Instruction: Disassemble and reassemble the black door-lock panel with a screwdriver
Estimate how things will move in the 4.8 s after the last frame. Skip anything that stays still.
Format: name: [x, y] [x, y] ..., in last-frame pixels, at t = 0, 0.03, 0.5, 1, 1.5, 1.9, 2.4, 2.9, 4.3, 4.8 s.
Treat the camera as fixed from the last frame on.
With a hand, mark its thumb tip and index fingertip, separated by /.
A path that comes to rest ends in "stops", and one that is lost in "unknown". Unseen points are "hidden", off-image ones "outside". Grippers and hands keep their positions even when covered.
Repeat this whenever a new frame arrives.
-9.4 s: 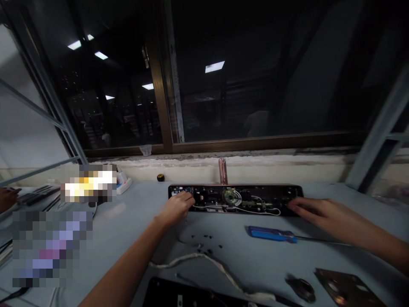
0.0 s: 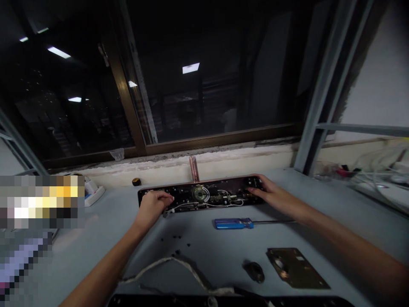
short thin grey connector cable: [168, 212] [168, 213] [170, 220] [171, 220] [172, 219] [172, 219] [172, 220] [169, 219] [169, 216] [167, 215]

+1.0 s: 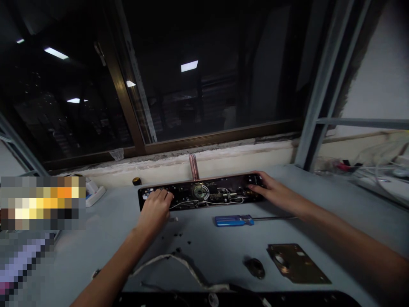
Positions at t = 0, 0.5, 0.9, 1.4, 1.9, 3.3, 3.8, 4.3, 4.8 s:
short thin grey connector cable: [171, 218] [172, 218] [172, 218] [172, 219] [169, 218] [169, 215] [167, 214] [170, 214] [165, 210]
left hand: [169, 199]/[170, 202] [169, 197]/[170, 201] [170, 197]/[170, 200] [170, 198]/[169, 201] [170, 198]/[171, 199] [170, 196]/[170, 198] [170, 196]/[169, 196] [171, 196]/[171, 197] [171, 194]/[164, 192]

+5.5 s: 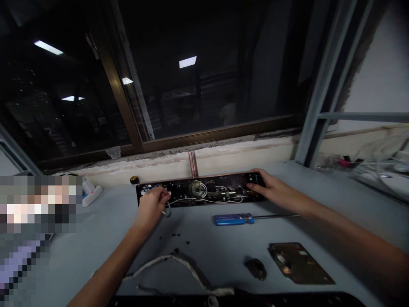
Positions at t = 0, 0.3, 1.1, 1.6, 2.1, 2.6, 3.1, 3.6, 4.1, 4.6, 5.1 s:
short thin grey connector cable: [167, 212] [166, 213] [165, 213] [168, 213] [164, 213] [162, 210] [150, 201] [155, 210] stops
left hand: [166, 195]/[167, 196] [167, 195]/[169, 196] [167, 194]/[167, 195] [168, 194]/[168, 195] [168, 195]/[170, 195] [166, 195]/[164, 196] [152, 193]/[155, 193] [151, 192]/[152, 193] stops

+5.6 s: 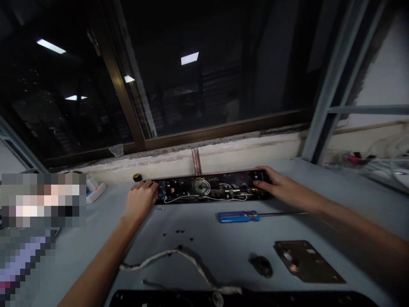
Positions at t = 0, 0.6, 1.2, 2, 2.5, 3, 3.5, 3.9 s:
left hand: [156, 189]/[156, 190] [156, 190]/[157, 192] [155, 190]/[157, 190] [156, 188]/[157, 187] [157, 185]/[156, 185] [154, 182]/[150, 172] [153, 187]/[152, 182] [152, 192]/[151, 187]

